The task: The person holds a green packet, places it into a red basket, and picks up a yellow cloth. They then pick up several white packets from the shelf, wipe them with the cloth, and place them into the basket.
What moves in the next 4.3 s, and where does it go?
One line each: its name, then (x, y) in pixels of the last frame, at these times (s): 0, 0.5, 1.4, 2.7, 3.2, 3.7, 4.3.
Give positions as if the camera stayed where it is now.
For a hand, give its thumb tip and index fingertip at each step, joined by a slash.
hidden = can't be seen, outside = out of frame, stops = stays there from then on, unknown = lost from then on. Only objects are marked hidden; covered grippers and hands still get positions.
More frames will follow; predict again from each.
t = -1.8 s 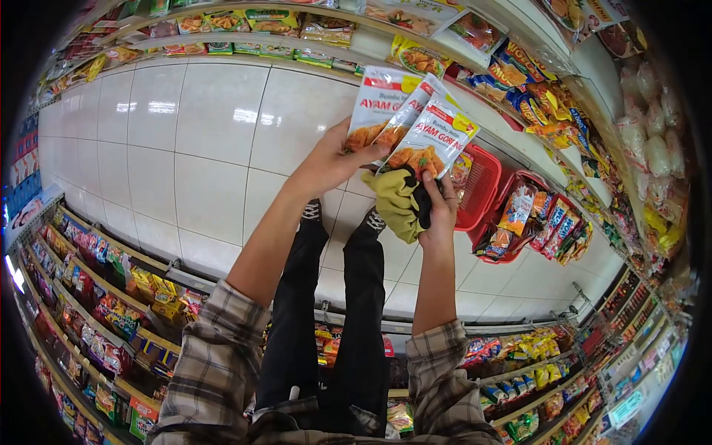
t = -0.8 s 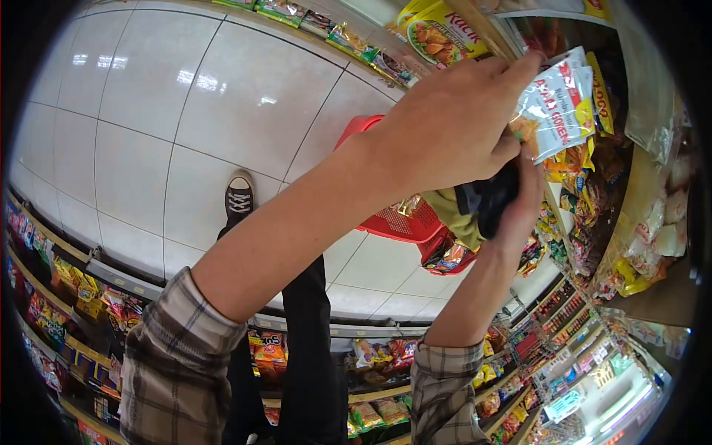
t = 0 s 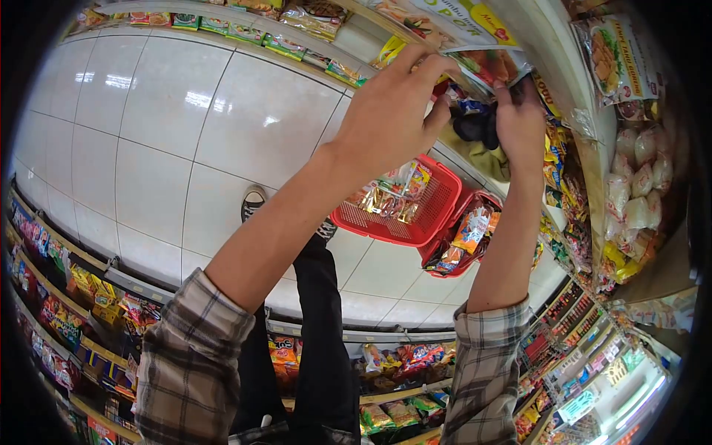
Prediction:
yellow and black cloth: (478, 136) (435, 237) (356, 277) (359, 277) (362, 277) (358, 277) (354, 279)
green Kaldu Rasa Jamur packets: (390, 180) (390, 180) (407, 173) (396, 179) (400, 182) (396, 178) (422, 193)
left hand: (443, 99)/(453, 74) (396, 159)/(397, 146) (395, 163)/(406, 159) (409, 170)/(410, 166) (409, 174)/(410, 172) (413, 177)/(413, 175) (411, 189)/(413, 188)
right hand: (503, 79)/(517, 73) (463, 216)/(446, 215) (365, 266)/(358, 265) (366, 264)/(359, 264) (369, 264)/(361, 265) (365, 265)/(359, 265) (360, 269)/(358, 267)

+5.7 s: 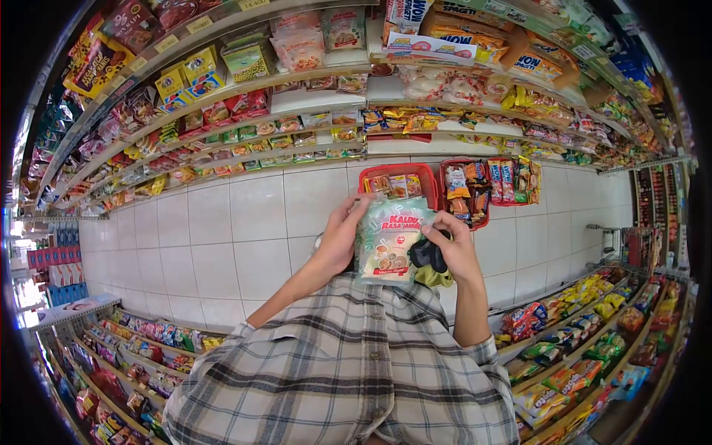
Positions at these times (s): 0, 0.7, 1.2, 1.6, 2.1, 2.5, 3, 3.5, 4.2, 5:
yellow and black cloth: (429, 261) (439, 271) (447, 276) (440, 271) (447, 257) (436, 214) (432, 250) (439, 251) (537, 178) (464, 195)
green Kaldu Rasa Jamur packets: (393, 239) (406, 255) (409, 253) (410, 242) (404, 255) (394, 260) (396, 264) (395, 266) (434, 190) (446, 129)
left hand: (367, 208)/(368, 196) (380, 253)/(390, 231) (387, 242)/(396, 239) (388, 231)/(398, 224) (390, 232)/(397, 234) (392, 231)/(398, 231) (384, 228)/(392, 230) (384, 230)/(390, 229) (414, 161)/(431, 168) (403, 110)/(423, 101)
right hand: (425, 229)/(429, 232) (440, 235)/(442, 216) (444, 243)/(443, 233) (444, 236)/(438, 227) (440, 241)/(442, 218) (416, 238)/(413, 226) (404, 233)/(409, 227) (405, 234)/(407, 224) (530, 170)/(539, 163) (467, 185)/(473, 182)

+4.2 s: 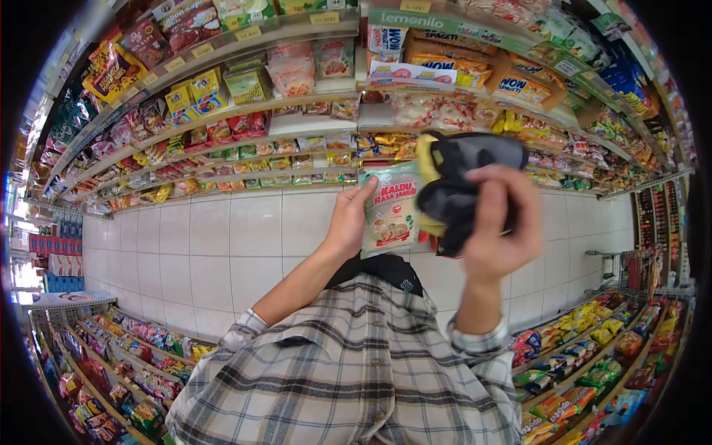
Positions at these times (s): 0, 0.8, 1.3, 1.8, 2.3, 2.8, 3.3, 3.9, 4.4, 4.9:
yellow and black cloth: (465, 187) (434, 216) (467, 224) (485, 144) (440, 213) (422, 128) (450, 190) (514, 198) (392, 189) (420, 175)
green Kaldu Rasa Jamur packets: (392, 208) (406, 151) (426, 145) (402, 173) (380, 147) (375, 179) (397, 142) (367, 156) (361, 163) (378, 220)
left hand: (372, 181)/(390, 188) (361, 134)/(385, 125) (382, 132)/(405, 119) (420, 161)/(432, 144) (364, 152)/(383, 133) (368, 155)/(385, 132) (356, 139)/(390, 125) (354, 155)/(367, 126) (353, 173)/(371, 151) (355, 200)/(379, 180)
right hand: (457, 179)/(466, 172) (437, 206)/(444, 203) (482, 216)/(481, 200) (470, 179)/(477, 151) (465, 217)/(456, 201) (398, 151)/(399, 126) (479, 165)/(461, 151) (504, 207)/(510, 167) (403, 233)/(378, 219) (398, 197)/(400, 184)

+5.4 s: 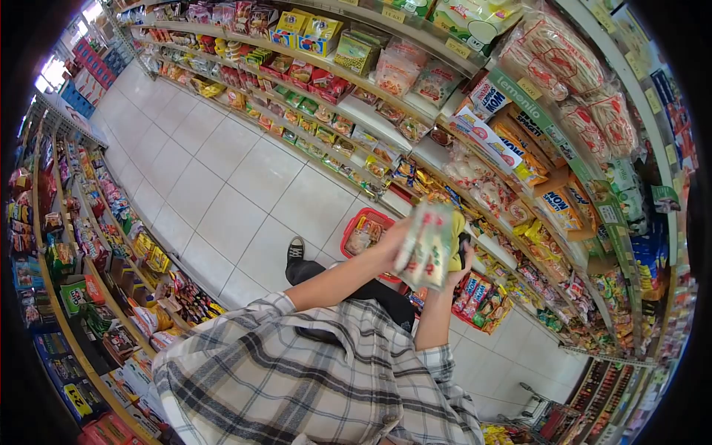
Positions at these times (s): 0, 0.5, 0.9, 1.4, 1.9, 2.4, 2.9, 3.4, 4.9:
yellow and black cloth: (457, 241) (382, 250) (313, 255) (311, 275) (312, 278) (314, 287) (313, 287) (307, 287) (375, 180)
green Kaldu Rasa Jamur packets: (427, 244) (357, 218) (305, 233) (305, 262) (301, 266) (300, 274) (299, 269) (291, 268) (386, 134)
left hand: (418, 208)/(432, 216) (340, 193)/(358, 199) (289, 214)/(293, 226) (293, 244)/(299, 253) (287, 251)/(296, 258) (284, 260)/(296, 267) (285, 253)/(296, 260) (287, 269)/(291, 271) (376, 123)/(379, 100)
right hand: (461, 242)/(451, 229) (399, 236)/(389, 236) (307, 241)/(315, 231) (306, 270)/(308, 270) (303, 272)/(308, 272) (304, 281)/(309, 280) (304, 278)/(308, 277) (296, 276)/(301, 277) (384, 163)/(389, 159)

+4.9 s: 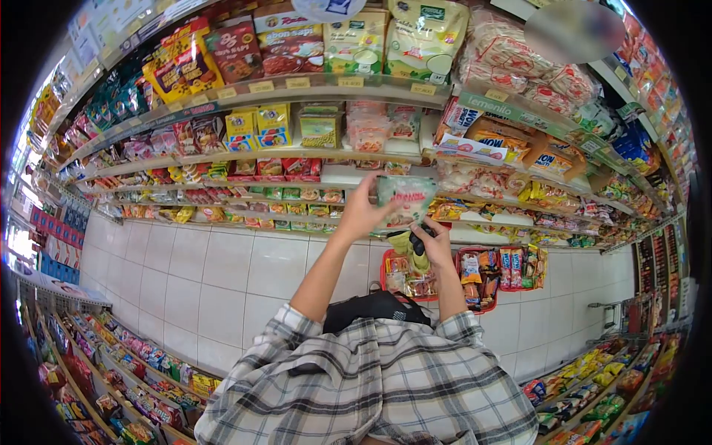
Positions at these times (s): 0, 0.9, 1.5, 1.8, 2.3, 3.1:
yellow and black cloth: (413, 244) (417, 157) (418, 192) (452, 289) (444, 359) (412, 320)
green Kaldu Rasa Jamur packets: (404, 202) (408, 127) (411, 131) (420, 130) hidden hidden
left hand: (399, 202)/(387, 178) (405, 120)/(396, 103) (407, 113)/(402, 97) (413, 134)/(408, 119) (411, 278)/(410, 272) (402, 284)/(401, 280)
right hand: (413, 226)/(413, 219) (422, 139)/(425, 134) (420, 184)/(421, 181) (470, 277)/(455, 283) (451, 349)/(450, 353) (411, 314)/(410, 317)

